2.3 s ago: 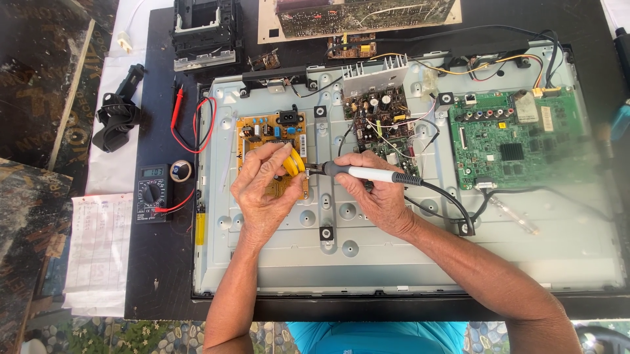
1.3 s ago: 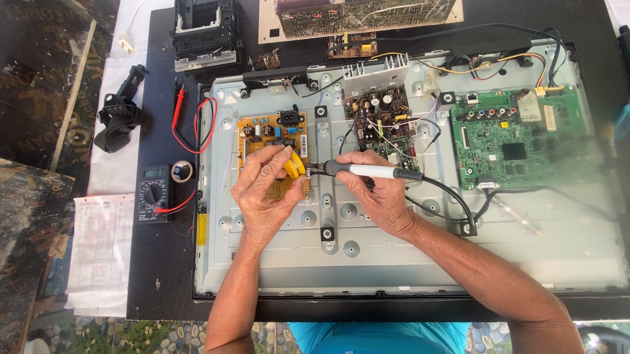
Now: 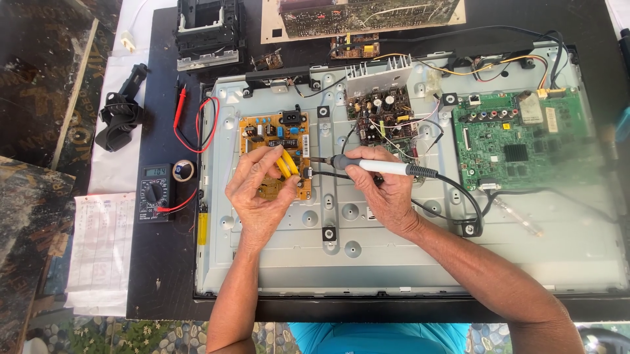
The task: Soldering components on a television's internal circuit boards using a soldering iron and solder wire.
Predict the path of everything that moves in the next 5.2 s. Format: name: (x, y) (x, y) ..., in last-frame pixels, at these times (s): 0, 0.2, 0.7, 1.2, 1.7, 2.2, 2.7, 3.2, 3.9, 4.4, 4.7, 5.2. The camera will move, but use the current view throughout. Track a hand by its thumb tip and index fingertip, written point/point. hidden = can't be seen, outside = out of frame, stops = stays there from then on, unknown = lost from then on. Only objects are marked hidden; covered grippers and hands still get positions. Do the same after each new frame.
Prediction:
yellow solder wire spool: (286, 165) (289, 165) (291, 162) (290, 163) (286, 167) (285, 166) (289, 167) (295, 165) (294, 168) (257, 173) (227, 178) (254, 202)
left hand: (297, 172)/(280, 148) (298, 171)/(284, 146) (300, 168)/(286, 143) (299, 169)/(285, 144) (296, 175)/(280, 147) (295, 174)/(279, 148) (298, 175)/(285, 149) (304, 173)/(295, 146) (303, 179)/(292, 150) (263, 183)/(245, 154) (230, 186)/(209, 165) (255, 210)/(242, 184)
right hand: (350, 166)/(352, 155) (350, 165)/(350, 155) (345, 169)/(347, 157) (343, 171)/(346, 158) (343, 169)/(346, 158) (350, 167)/(349, 158) (346, 170)/(345, 160) (343, 169)/(343, 158) (344, 170)/(347, 160) (347, 169)/(348, 158) (345, 171)/(347, 160) (345, 178)/(346, 166)

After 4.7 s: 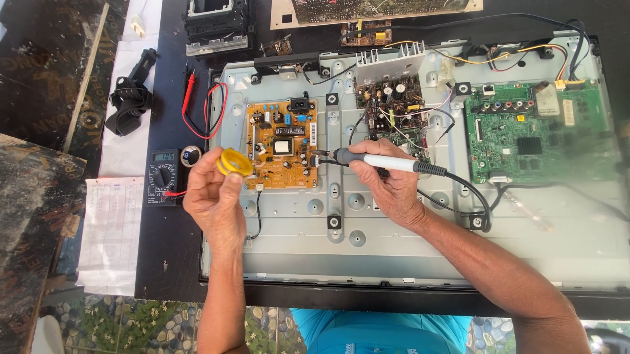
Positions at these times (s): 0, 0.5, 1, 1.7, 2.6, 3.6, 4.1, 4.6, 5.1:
white and grey soldering iron: (382, 161) (383, 166) (380, 168) (367, 181) stops
yellow solder wire spool: (234, 164) (260, 188) (272, 186) (276, 187) (268, 180) (257, 183) (266, 183) stops
left hand: (237, 172)/(217, 150) (261, 197)/(249, 171) (273, 196)/(262, 172) (279, 195)/(266, 172) (269, 189)/(254, 165) (258, 191)/(241, 168) (266, 189)/(252, 167) (265, 193)/(250, 171) (269, 193)/(252, 172)
right hand: (353, 159)/(355, 148) (352, 167)/(354, 155) (352, 168)/(350, 156) (339, 182)/(336, 168) stops

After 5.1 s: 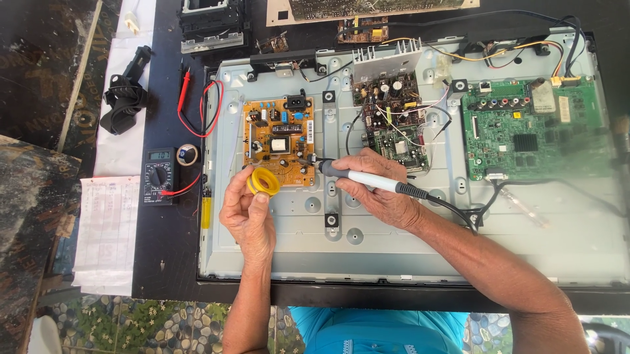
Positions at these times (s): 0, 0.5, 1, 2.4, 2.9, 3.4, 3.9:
white and grey soldering iron: (367, 179) (366, 179) (365, 178) (376, 168) (372, 168) stops
yellow solder wire spool: (264, 183) (266, 184) (267, 186) (280, 187) stops
left hand: (266, 190)/(249, 169) (268, 193)/(250, 172) (270, 195)/(250, 176) (285, 195)/(267, 175) (282, 194)/(264, 175) stops
right hand: (337, 179)/(336, 164) (336, 179)/(335, 163) (335, 178)/(334, 163) (347, 167)/(346, 158) stops

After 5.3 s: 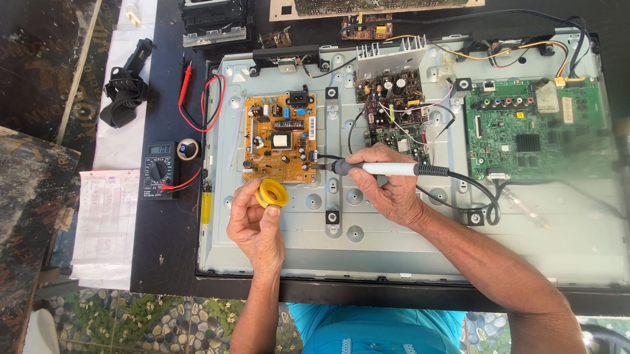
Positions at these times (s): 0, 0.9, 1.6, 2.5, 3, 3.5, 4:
yellow solder wire spool: (272, 194) (276, 185) (272, 184) (274, 182) (276, 180) (278, 172) (276, 174)
left hand: (275, 205)/(256, 185) (282, 195)/(262, 177) (279, 193)/(258, 175) (282, 191)/(261, 174) (284, 189)/(262, 171) (285, 181)/(264, 161) (281, 183)/(265, 159)

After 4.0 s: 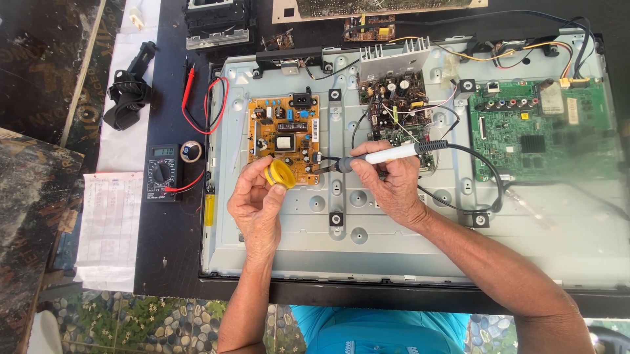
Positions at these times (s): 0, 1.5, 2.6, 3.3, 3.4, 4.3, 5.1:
white and grey soldering iron: (384, 156) (387, 160) (380, 162) (379, 170) (378, 169) (380, 170) (386, 167)
yellow solder wire spool: (280, 174) (283, 168) (284, 157) (287, 163) (286, 167) (173, 180) (208, 160)
left hand: (285, 183)/(268, 159) (286, 176)/(274, 152) (290, 167)/(278, 142) (293, 172)/(281, 145) (291, 178)/(280, 150) (189, 185)/(165, 166) (203, 170)/(208, 147)
right hand: (355, 160)/(356, 153) (358, 159)/(355, 153) (352, 164)/(350, 156) (348, 171)/(348, 162) (348, 171)/(347, 162) (352, 171)/(350, 161) (355, 167)/(353, 160)

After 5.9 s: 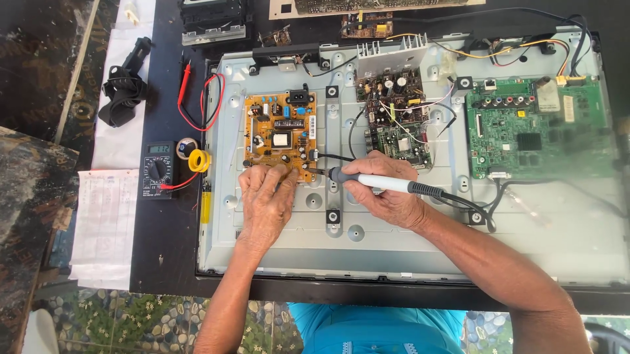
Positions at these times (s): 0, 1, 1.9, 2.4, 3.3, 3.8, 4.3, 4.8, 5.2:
white and grey soldering iron: (377, 181) (399, 182) (395, 215) (405, 201) (399, 219) (427, 205) (442, 159) (342, 162) (321, 175)
short thin piece of solder wire: hidden (308, 200) (346, 224) (355, 214) (348, 229) (281, 226) (259, 187) (278, 182) (257, 177)
left hand: (292, 179)/(298, 174) (308, 193)/(316, 195) (353, 241)/(356, 252) (354, 222)/(355, 211) (345, 234)/(345, 234) (261, 228)/(268, 228) (252, 188)/(251, 197) (277, 181)/(276, 186) (252, 179)/(251, 184)
right hand: (346, 180)/(345, 168) (362, 179)/(360, 176) (348, 225)/(340, 219) (361, 199)/(361, 201) (351, 215)/(352, 218) (383, 197)/(372, 196) (387, 160)/(381, 144) (306, 179)/(308, 161) (301, 180)/(294, 167)

